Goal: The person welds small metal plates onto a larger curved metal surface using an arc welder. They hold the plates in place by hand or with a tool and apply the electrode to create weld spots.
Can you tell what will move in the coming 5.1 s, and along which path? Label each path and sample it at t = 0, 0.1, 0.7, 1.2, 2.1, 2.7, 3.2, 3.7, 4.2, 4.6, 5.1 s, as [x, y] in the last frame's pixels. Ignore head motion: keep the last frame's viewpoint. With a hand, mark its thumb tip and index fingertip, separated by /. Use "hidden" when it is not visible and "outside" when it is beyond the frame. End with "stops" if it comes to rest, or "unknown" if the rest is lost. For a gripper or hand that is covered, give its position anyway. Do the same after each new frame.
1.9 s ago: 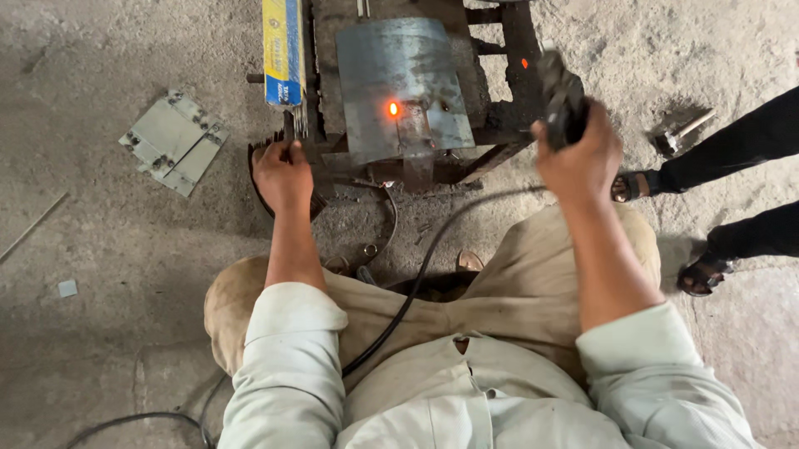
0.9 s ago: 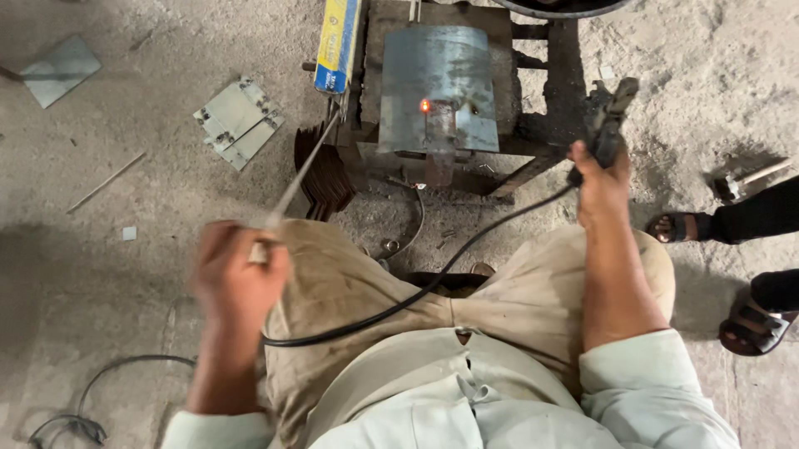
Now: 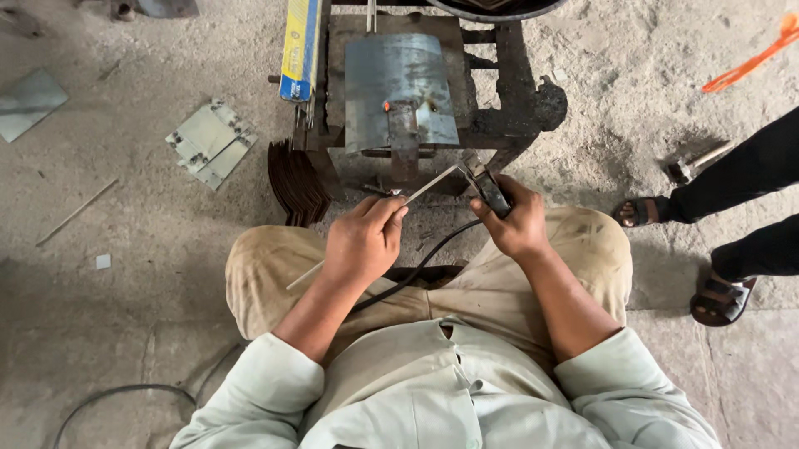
black electrode holder with cable: [487, 187] [484, 188] [493, 176] [481, 213] [541, 207] [513, 245] [576, 203] [577, 204] [576, 204] [575, 204] [566, 210]
long grey welding rod: [375, 226] [375, 226] [388, 204] [395, 153] [472, 141] [443, 181] [502, 134] [507, 142] [507, 142] [506, 143] [502, 148]
left hand: [401, 208]/[401, 202] [404, 209]/[404, 203] [384, 210]/[387, 203] [331, 154]/[322, 164] [422, 222]/[416, 201] [419, 226]/[414, 208] [430, 254]/[429, 232] [426, 260]/[427, 236] stops
right hand: [472, 203]/[492, 178] [471, 205]/[491, 179] [474, 196]/[497, 170] [477, 235]/[471, 200] [505, 232]/[541, 195] [503, 260]/[522, 220] [538, 225]/[567, 204] [546, 230]/[568, 210] [541, 229]/[563, 206] [541, 228]/[563, 210] [533, 234]/[559, 211]

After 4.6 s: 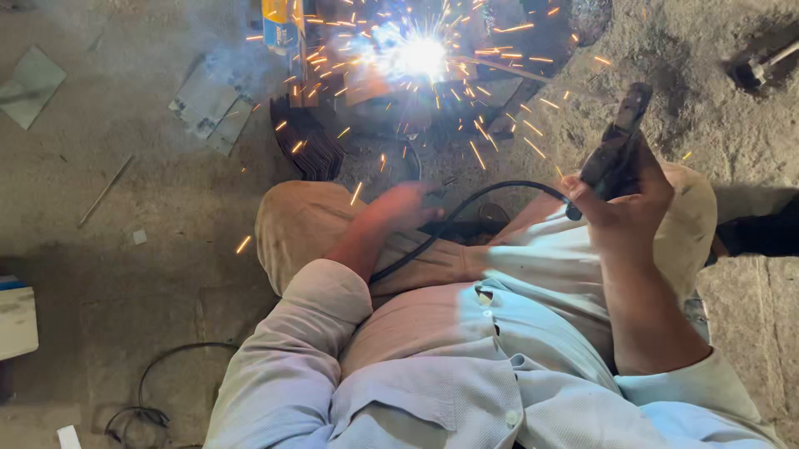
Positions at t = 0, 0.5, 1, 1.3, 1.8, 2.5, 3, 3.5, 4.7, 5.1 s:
black electrode holder with cable: [614, 147] [602, 155] [596, 158] [611, 146] [446, 214] [383, 224] [387, 219] [382, 217] [381, 207] [383, 203]
long grey welding rod: [532, 75] [526, 82] [523, 86] [486, 92] [409, 105] [352, 135] [355, 135] [353, 142] [351, 136] [353, 133]
left hand: [439, 214]/[437, 188] [439, 214]/[436, 189] [443, 214]/[442, 189] [447, 215]/[442, 190] [452, 215]/[455, 191] [469, 209]/[476, 189] [472, 211]/[478, 195] [470, 207]/[471, 195] [464, 218]/[473, 205] [461, 222]/[470, 206]
right hand: [571, 177]/[599, 155] [562, 184]/[594, 156] [558, 190]/[593, 154] [566, 174]/[604, 142] [444, 241]/[457, 184] [388, 249]/[381, 192] [390, 246]/[383, 185] [386, 246]/[374, 187] [386, 238]/[374, 176] [386, 233]/[377, 170]

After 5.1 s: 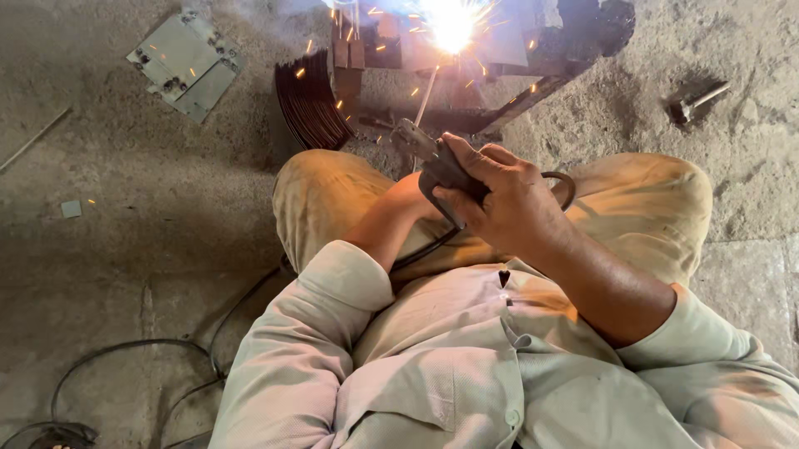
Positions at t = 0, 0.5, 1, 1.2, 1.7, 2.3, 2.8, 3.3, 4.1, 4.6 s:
black electrode holder with cable: [444, 166] [483, 155] [658, 97] [653, 95] [657, 91] [655, 89] [650, 94] [616, 121] [610, 123] [607, 125]
long grey welding rod: [428, 91] [548, 45] [639, 10] [624, 8] outside [582, 15] [570, 29] [545, 58] [549, 59] [549, 64]
curved steel plate with welded bracket: [462, 22] [462, 22] [462, 22] [462, 22] [462, 22] [479, 46] [473, 58] [476, 55] [486, 66] [486, 66]
left hand: [462, 210]/[471, 196] [456, 202]/[459, 186] [428, 123]/[438, 138] [408, 118]/[431, 127] [399, 118]/[425, 126] [349, 113]/[371, 137] [330, 89]/[338, 104] [338, 106]/[338, 94] [328, 99]/[323, 91] [329, 99]/[328, 93]
right hand: [441, 196]/[446, 131] [481, 179]/[498, 123] [681, 76]/[677, 71] [654, 86]/[654, 84] [672, 87]/[641, 90] [638, 106]/[660, 81] [616, 134]/[637, 106] [582, 160]/[613, 127] [581, 154]/[603, 128] [579, 158]/[600, 135]

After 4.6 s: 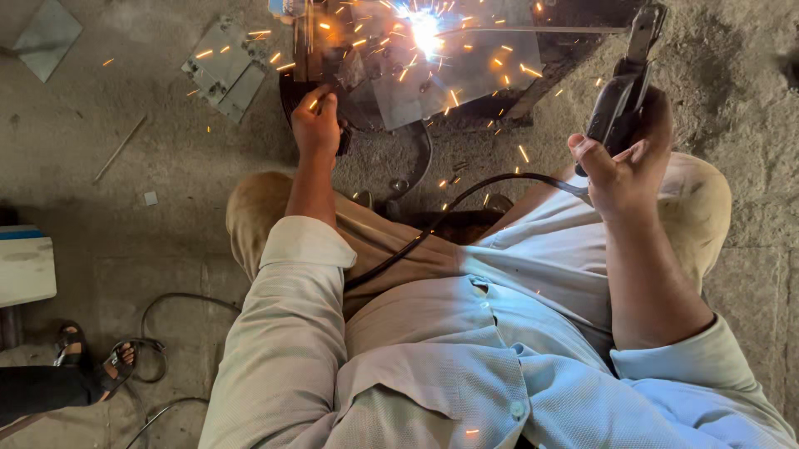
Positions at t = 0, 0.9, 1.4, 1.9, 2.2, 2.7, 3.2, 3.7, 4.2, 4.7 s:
black electrode holder with cable: [622, 97] [612, 97] [611, 95] [613, 97] [607, 98] [607, 99] [606, 99] [604, 101] [755, 141] hidden
left hand: [333, 96]/[334, 89] [335, 97]/[334, 90] [334, 95]/[335, 88] [330, 94]/[330, 88] [329, 94]/[332, 90] [330, 92]/[333, 88] [329, 92]/[330, 86] [330, 91]/[332, 86] [331, 91]/[331, 88] [328, 76]/[346, 93]
right hand: [584, 142]/[613, 111] [571, 135]/[607, 102] [576, 138]/[604, 105] [572, 133]/[607, 100] [572, 137]/[602, 102] [573, 137]/[604, 103] [573, 141]/[603, 109] [571, 138]/[603, 103] [794, 131]/[756, 110] [684, 231]/[672, 233]

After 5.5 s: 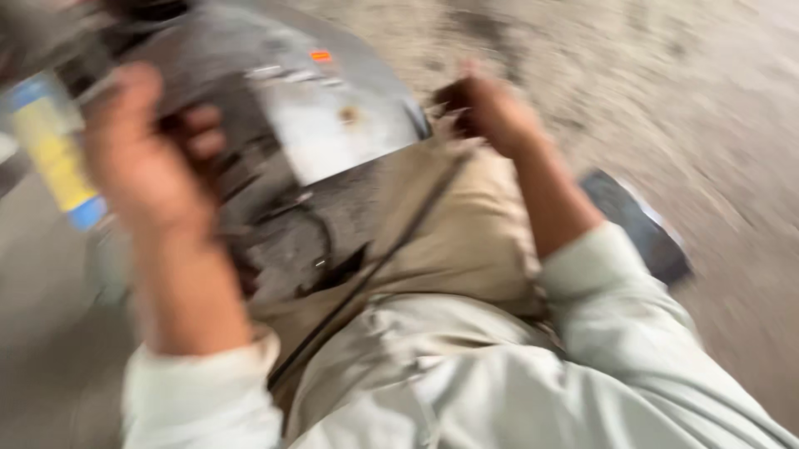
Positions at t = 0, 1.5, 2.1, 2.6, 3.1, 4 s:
curved steel plate with welded bracket: [318, 106] [623, 161] hidden hidden hidden hidden
curved blue-grey steel plate: hidden hidden hidden hidden [242, 303] [182, 319]
left hand: [132, 86]/[140, 88] [270, 141]/[286, 157] [270, 179]/[274, 183] [244, 262]/[256, 267] [279, 295]/[271, 309] [214, 337]/[210, 345]
right hand: [471, 60]/[432, 100] [550, 175]/[538, 182] [662, 101]/[646, 122] [474, 146]/[473, 151] [429, 162]/[423, 165] [435, 144]/[431, 143]

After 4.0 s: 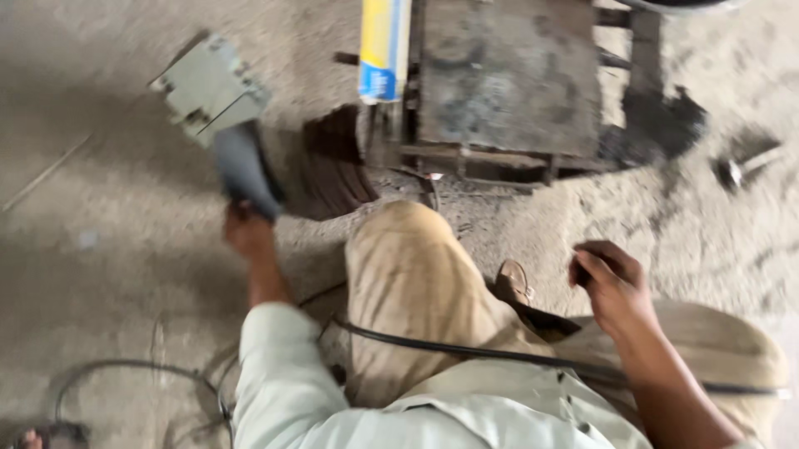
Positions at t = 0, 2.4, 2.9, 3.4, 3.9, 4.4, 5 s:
curved blue-grey steel plate: [247, 168] [534, 73] [531, 80] stops
bent rusty metal strip: hidden hidden hidden hidden [573, 133] [513, 137] [510, 134]
left hand: [242, 193]/[232, 194] [483, 161]/[509, 137] [486, 165]/[506, 138] [505, 170]/[510, 135] [572, 181]/[576, 169] [496, 161]/[495, 152] [499, 153]/[493, 144]

